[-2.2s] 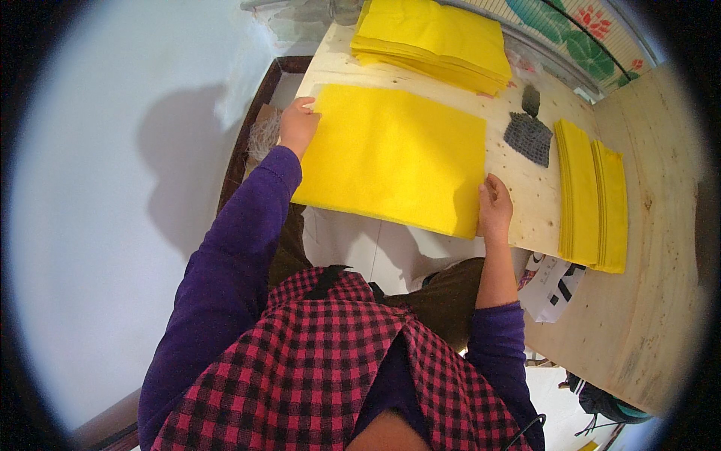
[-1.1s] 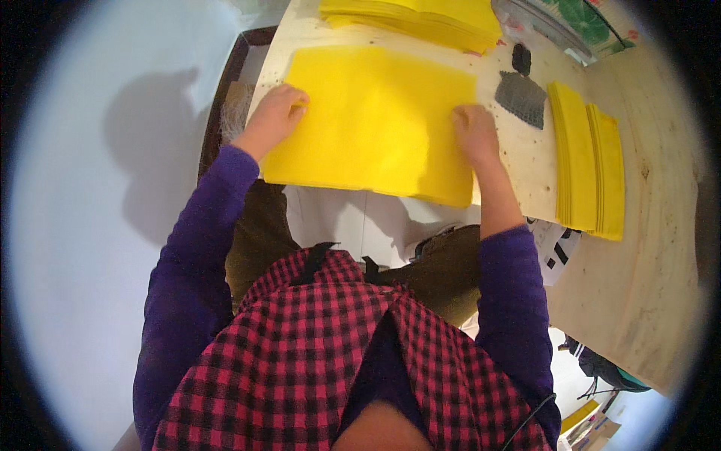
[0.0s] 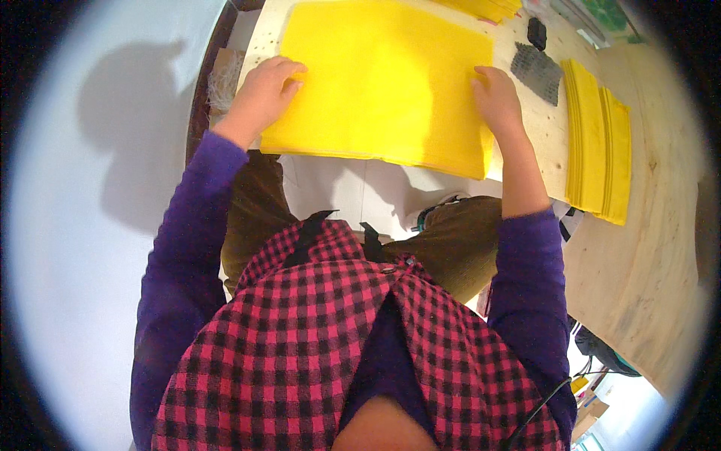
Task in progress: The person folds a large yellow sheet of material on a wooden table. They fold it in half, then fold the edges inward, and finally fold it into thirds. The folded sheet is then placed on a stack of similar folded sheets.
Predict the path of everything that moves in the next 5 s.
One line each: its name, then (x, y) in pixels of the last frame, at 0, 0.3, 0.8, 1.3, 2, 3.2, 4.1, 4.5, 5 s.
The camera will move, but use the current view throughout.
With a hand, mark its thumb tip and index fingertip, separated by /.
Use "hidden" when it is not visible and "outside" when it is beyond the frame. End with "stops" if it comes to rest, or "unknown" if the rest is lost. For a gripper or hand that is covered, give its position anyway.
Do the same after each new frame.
left hand: (292, 83)/(297, 72) (294, 97)/(296, 87) (271, 120)/(276, 104) (227, 161)/(228, 145) (174, 215)/(172, 202) (229, 162)/(232, 155) (230, 161)/(232, 150) (296, 96)/(299, 85) (292, 80)/(295, 72)
right hand: (476, 85)/(478, 72) (473, 99)/(472, 88) (488, 117)/(489, 108) (517, 196)/(514, 198) (494, 186)/(513, 176) (531, 77)/(539, 83) (540, 95)/(533, 96) (473, 110)/(474, 105) (476, 113)/(476, 107)

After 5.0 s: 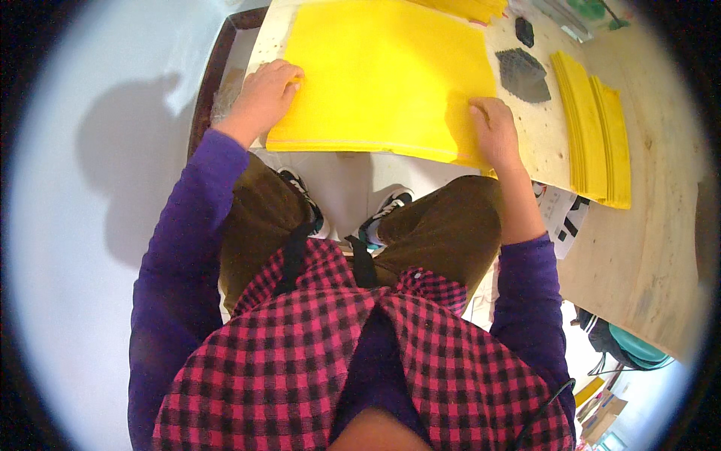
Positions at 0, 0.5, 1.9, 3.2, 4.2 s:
left hand: (293, 85)/(296, 77) (295, 81)/(300, 76) (292, 119)/(301, 99) (307, 152)/(324, 108) (353, 122)/(359, 115)
right hand: (475, 109)/(475, 103) (476, 109)/(477, 100) (467, 144)/(475, 125) (449, 163)/(461, 118) (420, 133)/(416, 118)

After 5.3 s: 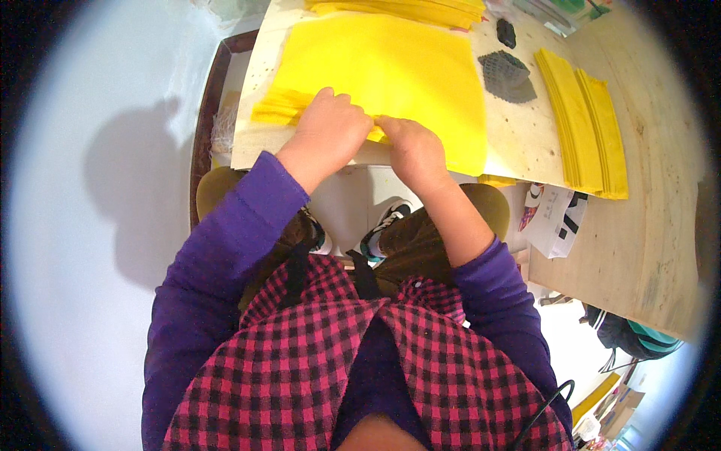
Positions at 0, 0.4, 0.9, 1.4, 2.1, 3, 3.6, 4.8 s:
left hand: (354, 130)/(352, 131) (330, 133)/(342, 117) (326, 143)/(338, 125) (330, 152)/(339, 128) (293, 107)/(291, 101) (288, 101)/(288, 101) (287, 125)/(286, 122) (279, 128)/(281, 109)
right hand: (396, 138)/(382, 121) (391, 141)/(378, 122) (444, 152)/(432, 132) (460, 164)/(450, 140) (463, 110)/(462, 104) (463, 121)/(463, 111) (464, 137)/(464, 126) (472, 127)/(472, 116)

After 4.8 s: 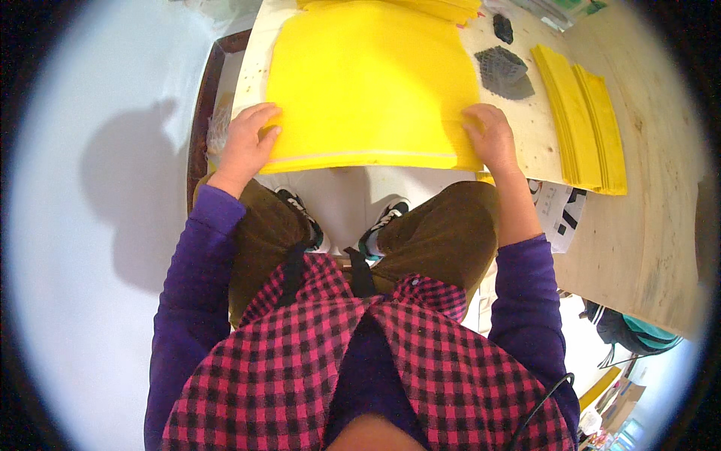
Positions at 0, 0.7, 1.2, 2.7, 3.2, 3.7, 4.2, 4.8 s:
left hand: (274, 129)/(276, 110) (272, 119)/(272, 112) (271, 127)/(271, 121) (233, 110)/(250, 94) (261, 119)/(270, 112) (268, 133)/(272, 117) (267, 129)/(270, 121) (266, 134)/(271, 125)
right hand: (469, 125)/(469, 114) (474, 118)/(475, 114) (472, 126)/(473, 120) (491, 124)/(494, 111) (473, 119)/(484, 105) stops

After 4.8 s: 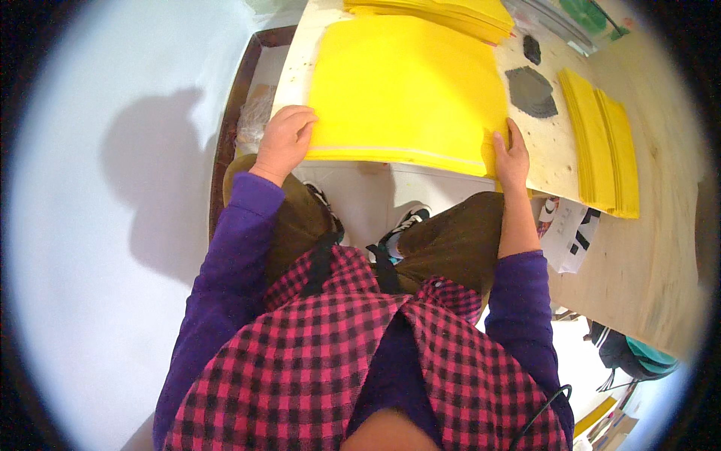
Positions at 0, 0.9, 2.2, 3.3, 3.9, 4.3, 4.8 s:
left hand: (307, 124)/(312, 116) (296, 109)/(300, 97) (437, 141)/(442, 117) (434, 146)/(441, 115) (439, 163)/(449, 109) (427, 146)/(441, 115) (426, 142)/(436, 119)
right hand: (496, 133)/(509, 121) (543, 146)/(531, 132) (524, 111)/(529, 100) (486, 157)/(506, 117) (479, 134)/(501, 107) (480, 120)/(502, 97) (529, 133)/(524, 135)

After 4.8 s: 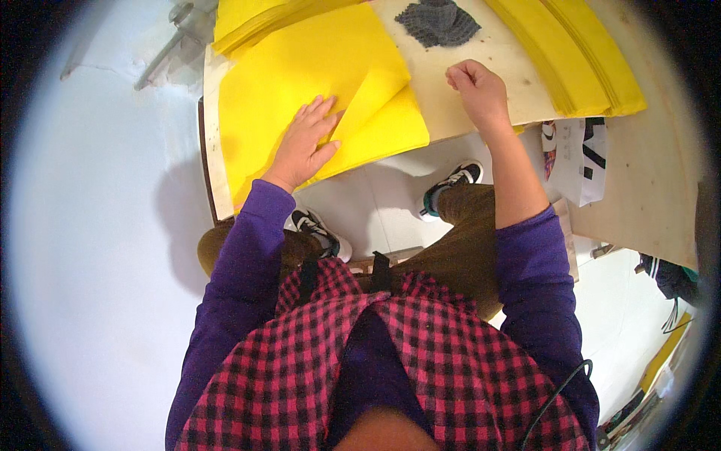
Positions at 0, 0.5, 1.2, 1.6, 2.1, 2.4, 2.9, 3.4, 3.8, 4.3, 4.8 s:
left hand: (337, 143)/(338, 114) (338, 143)/(338, 115) (340, 145)/(342, 117) (340, 144)/(341, 115) (339, 142)/(342, 112) (340, 141)/(345, 111) (343, 143)/(347, 110) (341, 142)/(339, 117) (338, 139)/(331, 128) (347, 150)/(349, 112) (341, 146)/(330, 129)
right hand: (448, 69)/(448, 74) (458, 70)/(459, 76) (432, 21)/(442, 20) (437, 42)/(436, 38) (421, 127)/(420, 119) (414, 109)/(418, 109) (411, 104)/(415, 103) (395, 74)/(397, 67) (422, 126)/(420, 115) (408, 99)/(412, 93) (419, 98)/(415, 78)

